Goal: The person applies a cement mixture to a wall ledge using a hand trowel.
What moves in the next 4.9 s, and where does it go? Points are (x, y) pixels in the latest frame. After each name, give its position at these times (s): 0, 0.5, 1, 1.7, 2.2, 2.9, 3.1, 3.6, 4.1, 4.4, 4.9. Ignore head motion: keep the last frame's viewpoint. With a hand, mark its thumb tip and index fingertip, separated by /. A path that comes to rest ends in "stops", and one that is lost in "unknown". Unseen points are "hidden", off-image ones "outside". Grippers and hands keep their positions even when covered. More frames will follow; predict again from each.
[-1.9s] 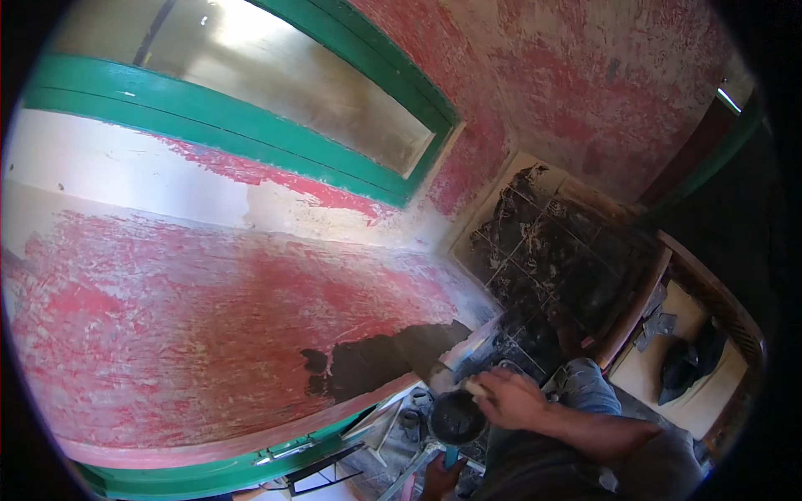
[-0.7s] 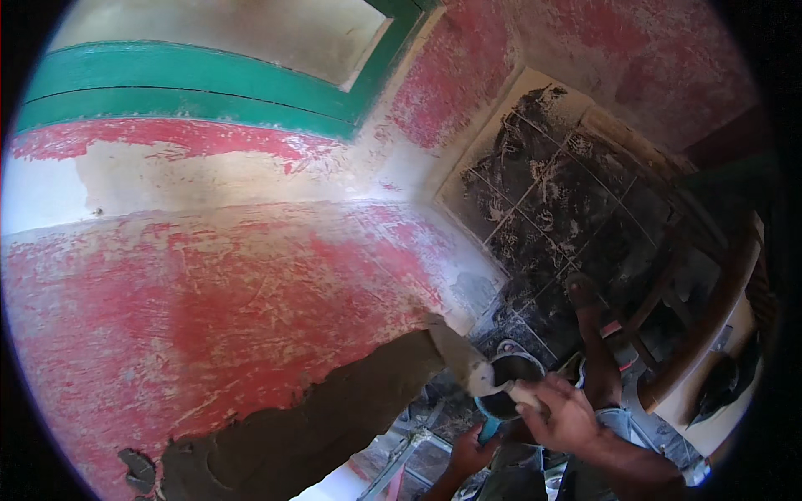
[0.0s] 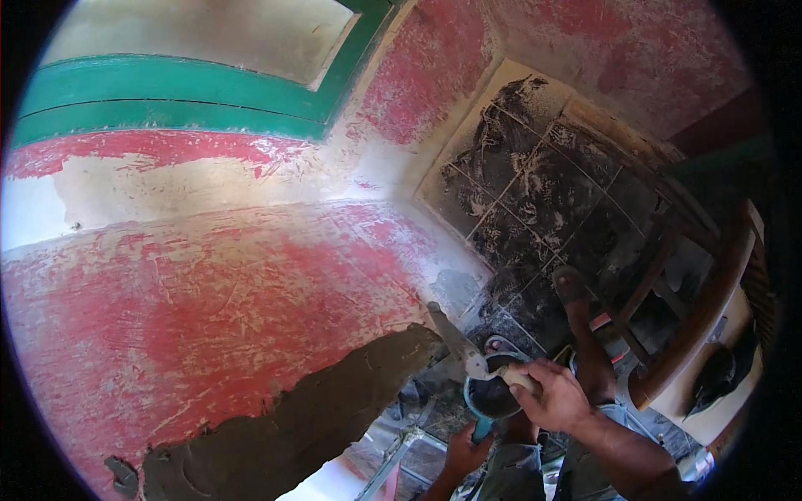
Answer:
hand trowel with wooden handle: (472, 359) (461, 419) (513, 389) (505, 397) (479, 373) (526, 390) (514, 389) (506, 407) (446, 386) (455, 423) (440, 394)
teal plastic dipper of cement: (496, 386) (511, 383) (502, 369) (505, 378) (487, 370) (494, 373) (497, 373) (490, 371) (496, 372) (501, 381) (497, 374)
left hand: (494, 432)/(488, 430) (500, 435)/(490, 425) (489, 419)/(482, 413) (480, 419)/(467, 416) (474, 415)/(464, 409) (479, 418)/(467, 416) (478, 416)/(464, 412) (474, 416)/(462, 413) (478, 421)/(470, 413) (482, 426)/(476, 419) (483, 421)/(474, 408)
right hand: (515, 391)/(515, 371) (496, 456)/(501, 436) (559, 421)/(567, 395) (543, 404)/(541, 398) (517, 411)/(520, 391) (566, 423)/(565, 408) (548, 398)/(545, 391) (548, 419)/(543, 414) (486, 430)/(489, 412) (494, 458)/(495, 437) (496, 427)/(491, 405)

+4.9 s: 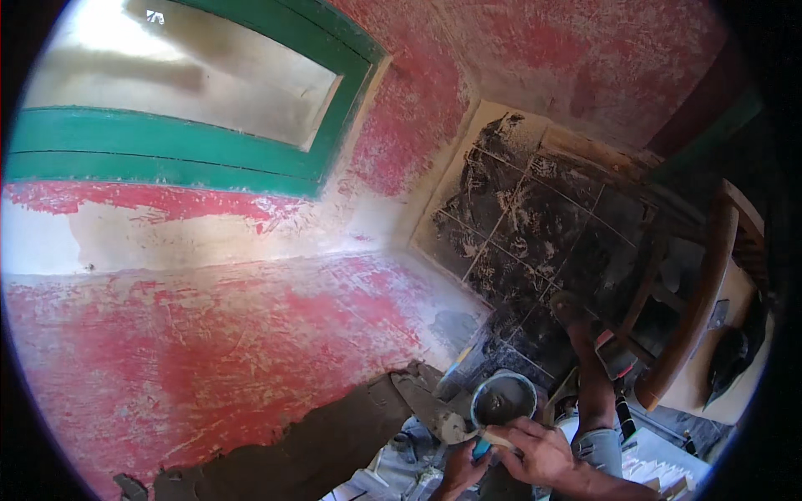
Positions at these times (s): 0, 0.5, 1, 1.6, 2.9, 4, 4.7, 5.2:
hand trowel with wooden handle: (445, 423) (467, 416) (465, 394) (471, 388) (484, 405) (451, 392) (455, 401) (466, 436)
right hand: (503, 449)/(496, 428) (521, 436)/(512, 416) (510, 411)/(502, 396) (517, 423)/(511, 400) (514, 448)/(521, 429) (495, 428)/(497, 406) (504, 437)/(503, 414) (509, 477)/(512, 457)

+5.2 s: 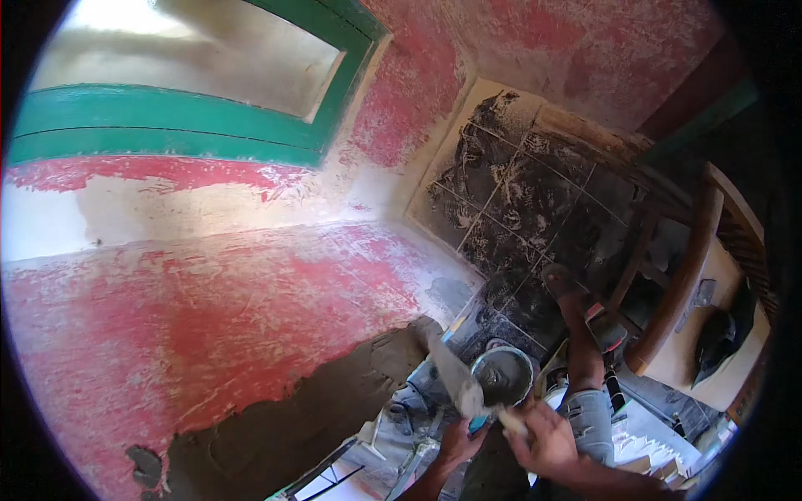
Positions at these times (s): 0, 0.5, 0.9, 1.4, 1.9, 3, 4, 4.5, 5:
hand trowel with wooden handle: (465, 393) (421, 444) (404, 404) (431, 391) (456, 394) (360, 457) outside outside outside
teal plastic dipper of cement: (501, 378) (472, 406) (443, 424) (437, 436) (437, 440) (417, 446) (396, 454) stops
left hand: (488, 425)/(479, 414) (463, 458)/(454, 446) (439, 472)/(429, 462) (437, 483)/(425, 474) (440, 486)/(430, 485) (434, 492)/(427, 493) (428, 489)/(423, 493) (416, 500)/(414, 500) (422, 493)/(420, 492)
right hand: (507, 435)/(509, 414) (480, 474)/(480, 452) (465, 432)/(462, 409) (487, 427)/(485, 402) (500, 429)/(501, 405) (429, 485)/(427, 456) outside outside outside

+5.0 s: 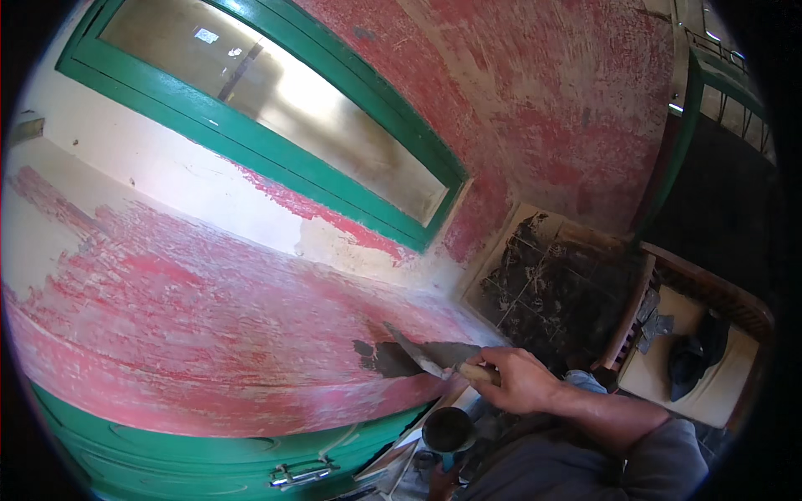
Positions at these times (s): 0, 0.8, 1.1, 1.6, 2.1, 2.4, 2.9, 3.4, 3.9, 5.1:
hand trowel with wooden handle: (430, 364) (426, 393) (428, 376) (425, 377) (449, 366) (454, 380) (435, 370) (450, 359) (469, 354) (484, 384)
teal plastic dipper of cement: (447, 431) (446, 433) (449, 429) (450, 431) (455, 435) (459, 435) (457, 434) (462, 429) (465, 428) (510, 408)
left hand: (464, 461)/(461, 464) (460, 463)/(455, 465) (461, 463)/(457, 467) (464, 463)/(460, 469) (468, 471)/(462, 475) (473, 470)/(469, 475) (473, 469)/(468, 475) (475, 466)/(470, 471) (478, 464)/(472, 469) (512, 437)/(507, 438)
right hand: (477, 386)/(472, 367) (484, 414)/(472, 390) (480, 397)/(468, 373) (476, 400)/(466, 381) (496, 393)/(488, 375) (493, 400)/(483, 384) (479, 386)/(466, 369) (494, 377)/(484, 363) (503, 366)/(492, 355) (527, 394)/(515, 381)

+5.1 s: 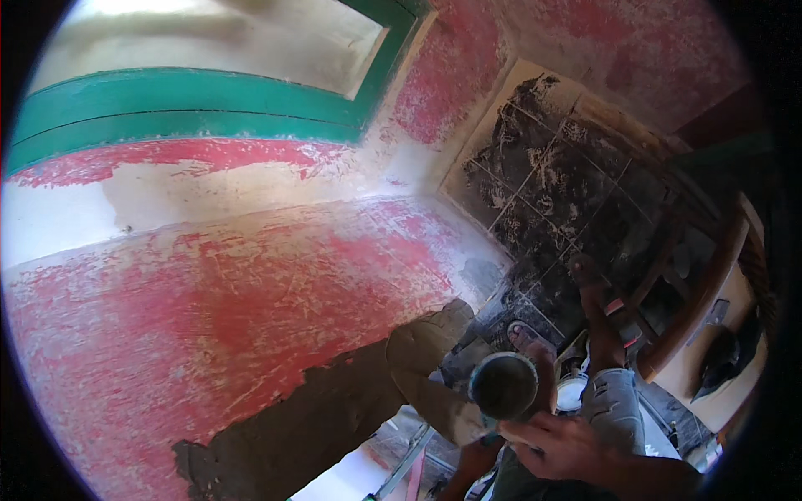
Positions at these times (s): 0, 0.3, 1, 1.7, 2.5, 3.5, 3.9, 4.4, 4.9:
hand trowel with wooden handle: (457, 420) (433, 397) (413, 437) (422, 413) (437, 397) (464, 375) (486, 358) (491, 353) (498, 330)
right hand: (525, 447)/(511, 426) (498, 433)/(490, 408) (491, 462)/(480, 446) (491, 446)/(476, 426) (501, 431)/(485, 407) (509, 409)/(498, 386) (532, 392)/(526, 364) (531, 379)/(523, 354) (532, 362)/(527, 344)

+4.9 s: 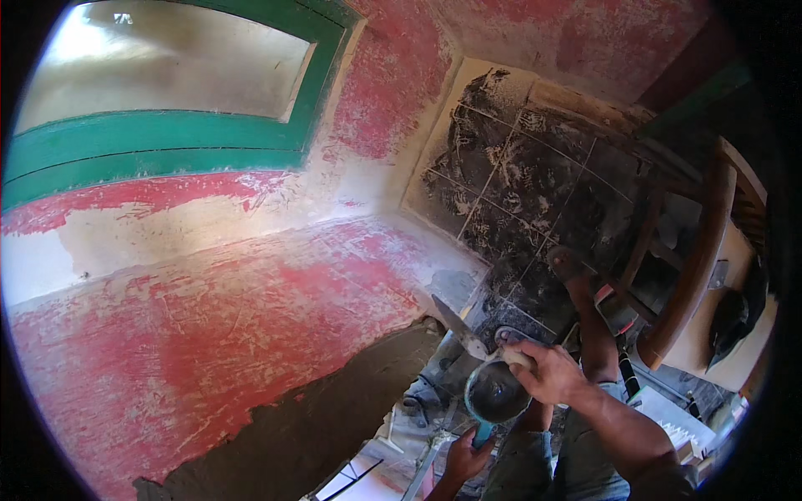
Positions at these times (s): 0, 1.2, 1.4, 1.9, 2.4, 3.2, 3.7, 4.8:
hand trowel with wooden handle: (472, 343) (458, 382) (480, 352) (468, 388) (462, 378) (454, 419) (442, 415) (453, 390)
right hand: (516, 372)/(508, 353) (518, 400)/(503, 379) (532, 378)/(521, 355) (526, 417)/(514, 390) (514, 405)/(502, 381) (498, 460)/(497, 436) (488, 456)/(487, 432) (500, 434)/(501, 406)

